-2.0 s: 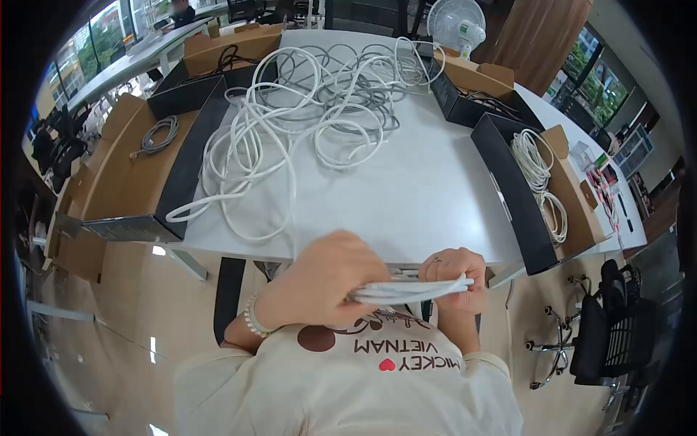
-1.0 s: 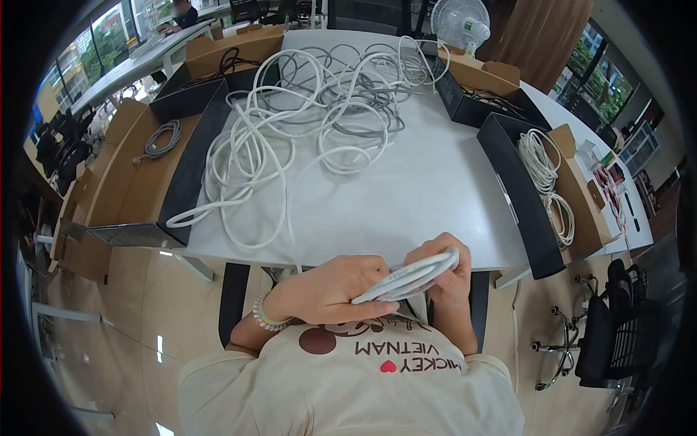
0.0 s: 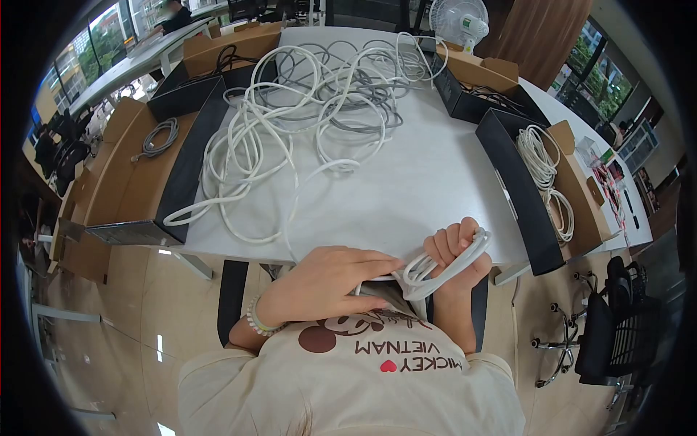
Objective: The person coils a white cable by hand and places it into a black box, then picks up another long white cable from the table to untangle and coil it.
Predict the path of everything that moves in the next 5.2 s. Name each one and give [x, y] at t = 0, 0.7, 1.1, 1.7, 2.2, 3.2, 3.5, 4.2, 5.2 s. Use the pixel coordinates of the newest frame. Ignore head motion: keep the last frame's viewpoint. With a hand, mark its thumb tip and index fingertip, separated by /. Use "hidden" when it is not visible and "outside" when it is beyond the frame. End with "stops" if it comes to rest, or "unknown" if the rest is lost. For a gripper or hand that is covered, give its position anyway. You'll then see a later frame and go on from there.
white network cable: [438, 269] [432, 279] [435, 266] [413, 268] [421, 272] [411, 242] [418, 247] [409, 252] [297, 237]
left hand: [382, 307]/[401, 268] [375, 297]/[391, 273] [387, 297]/[373, 271] [330, 261]/[351, 272] [368, 308]/[352, 283] [370, 232]/[371, 205] [388, 279]/[366, 186] [387, 263]/[398, 242] [280, 192]/[287, 223]
right hand: [464, 245]/[467, 248] [454, 249]/[457, 251] [463, 237]/[465, 245] [452, 246]/[455, 254] [453, 247]/[449, 262] [455, 254]/[457, 259] [466, 248]/[455, 256] [458, 270]/[446, 274] [348, 293]/[372, 275]

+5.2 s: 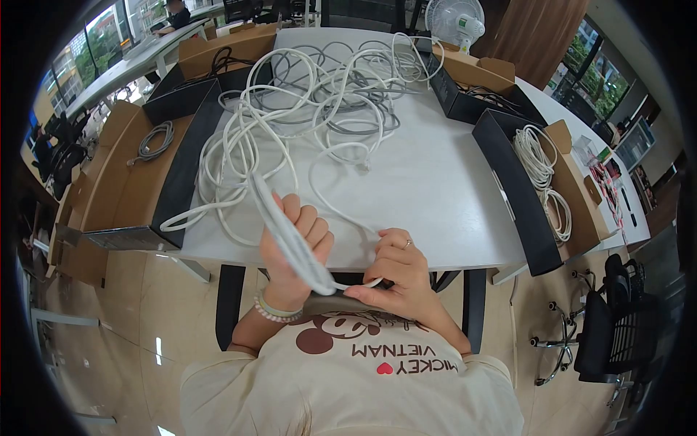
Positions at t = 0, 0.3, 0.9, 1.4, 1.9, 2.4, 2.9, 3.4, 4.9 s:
white network cable: [294, 242] [337, 281] [395, 295] [392, 288] [378, 324] [364, 320] [341, 313] [277, 304] [236, 326]
left hand: [276, 197]/[283, 228] [326, 221]/[314, 254] [384, 270]/[381, 274] [374, 250]/[369, 251] [390, 296]/[425, 250] [376, 276]/[384, 254] [389, 289]/[385, 260] [238, 253]/[303, 255] [173, 287]/[216, 278]
right hand: [345, 297]/[370, 279] [356, 312]/[384, 281] [391, 301]/[408, 292] [425, 329]/[431, 330] [403, 371]/[403, 356] [371, 367]/[360, 303] [352, 359]/[321, 274] [330, 287]/[325, 228] [321, 283]/[320, 271]

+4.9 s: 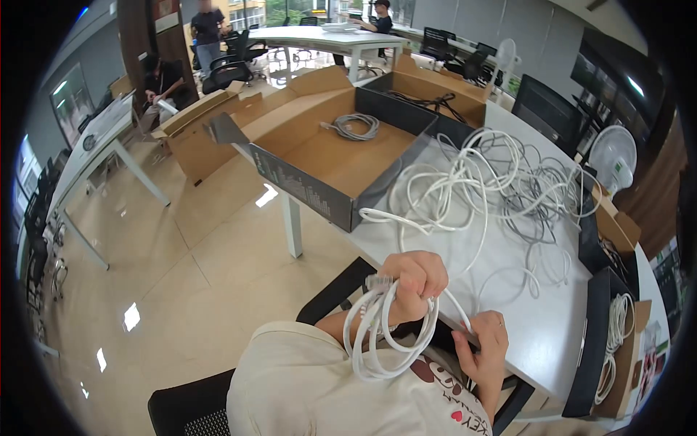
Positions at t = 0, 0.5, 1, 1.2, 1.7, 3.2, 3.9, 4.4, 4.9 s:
white network cable: [387, 327] [357, 312] [458, 327] [464, 348] [457, 310] [481, 318] [457, 329] [454, 335] [463, 345]
left hand: [397, 273]/[418, 287] [306, 260]/[347, 250] [484, 304]/[467, 284] [485, 338]/[480, 313] [483, 273]/[475, 268] [491, 267]/[481, 271] [493, 306]/[490, 276] [489, 315]/[494, 301] [484, 331]/[506, 323]
right hand: [456, 333]/[467, 325] [457, 349]/[468, 340] [474, 383]/[486, 364] [478, 386]/[491, 370] [480, 360]/[504, 344] [522, 417]/[524, 420] [498, 301]/[502, 257] [479, 302]/[497, 259] [498, 289]/[534, 256]

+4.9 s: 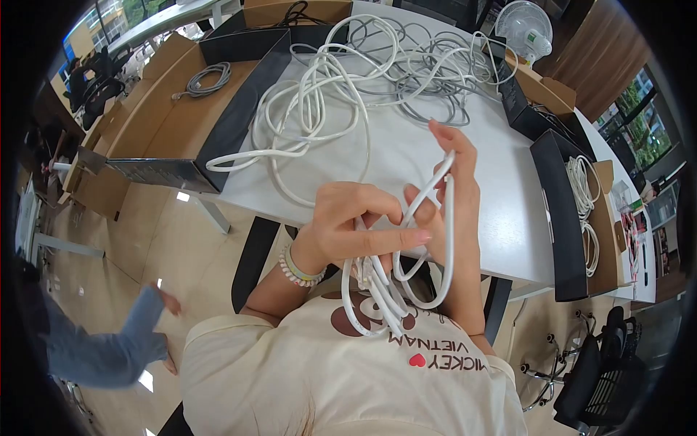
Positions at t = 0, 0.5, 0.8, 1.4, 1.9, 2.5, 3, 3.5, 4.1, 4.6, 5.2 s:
white network cable: [381, 278] [380, 283] [381, 286] [283, 262] [286, 234] [278, 236] [340, 267] [308, 261] [282, 225] [301, 261] [286, 245]
left hand: [404, 250]/[425, 235] [412, 239]/[418, 221] [409, 266]/[421, 239] [223, 233]/[300, 199] [222, 189]/[294, 167] [220, 149]/[267, 172] [364, 205]/[347, 206] [302, 178]/[329, 194] [265, 142]/[307, 177] [253, 210]/[296, 199] [261, 157]/[266, 174]
right hand: [403, 190]/[441, 133] [455, 262]/[450, 198] [380, 253]/[380, 182] [383, 219]/[380, 186] [413, 250]/[417, 215] [436, 267]/[452, 236] [397, 289]/[401, 261] [548, 271]/[501, 276] [543, 244]/[523, 254] [554, 244]/[535, 237] [557, 260]/[499, 259]

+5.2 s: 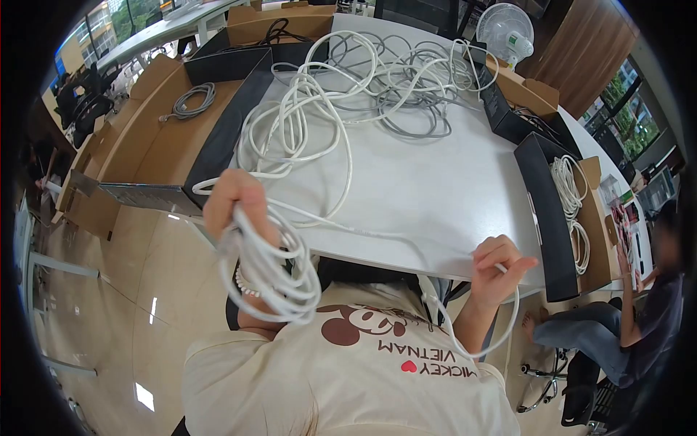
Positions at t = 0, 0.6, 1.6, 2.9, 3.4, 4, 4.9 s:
white network cable: [272, 267] [342, 285] [339, 286] [346, 289] [349, 284] [355, 288] [356, 293]
left hand: [243, 185]/[250, 200] [388, 232]/[364, 226] [385, 225]/[358, 226] [392, 260]/[367, 238] [396, 234]/[365, 228] [395, 268]/[408, 224] [391, 266]/[381, 241]
right hand: [542, 264]/[484, 267] [487, 277]/[468, 306] [399, 386]/[398, 373] [438, 301]/[430, 292] [454, 332]/[462, 323] [406, 280]/[455, 236] [385, 262]/[392, 227]

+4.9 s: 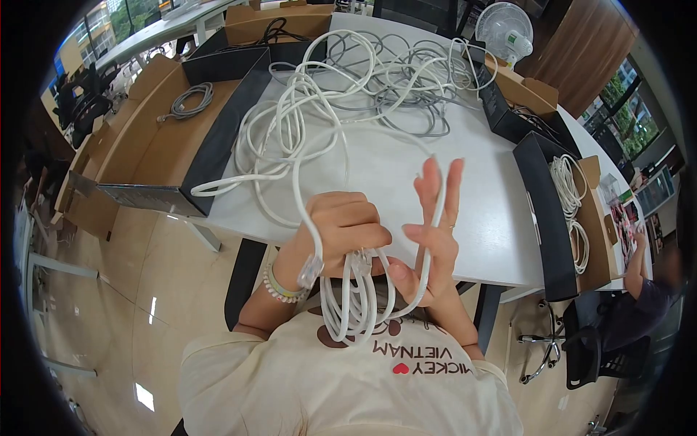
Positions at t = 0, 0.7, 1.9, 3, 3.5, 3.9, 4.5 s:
white network cable: [354, 294] [344, 299] [268, 276] [353, 285] [337, 294] [335, 294] [329, 284]
left hand: [389, 267]/[378, 242] [392, 257]/[379, 243] [199, 240]/[252, 210] [364, 216]/[353, 211] [382, 284]/[356, 253] [370, 280]/[332, 265] [347, 288]/[319, 268]
right hand: [383, 263]/[390, 228] [404, 319]/[432, 272] [360, 237]/[338, 202] [394, 354]/[386, 341] [354, 350]/[373, 330] [351, 334]/[373, 322] [347, 333]/[367, 303]

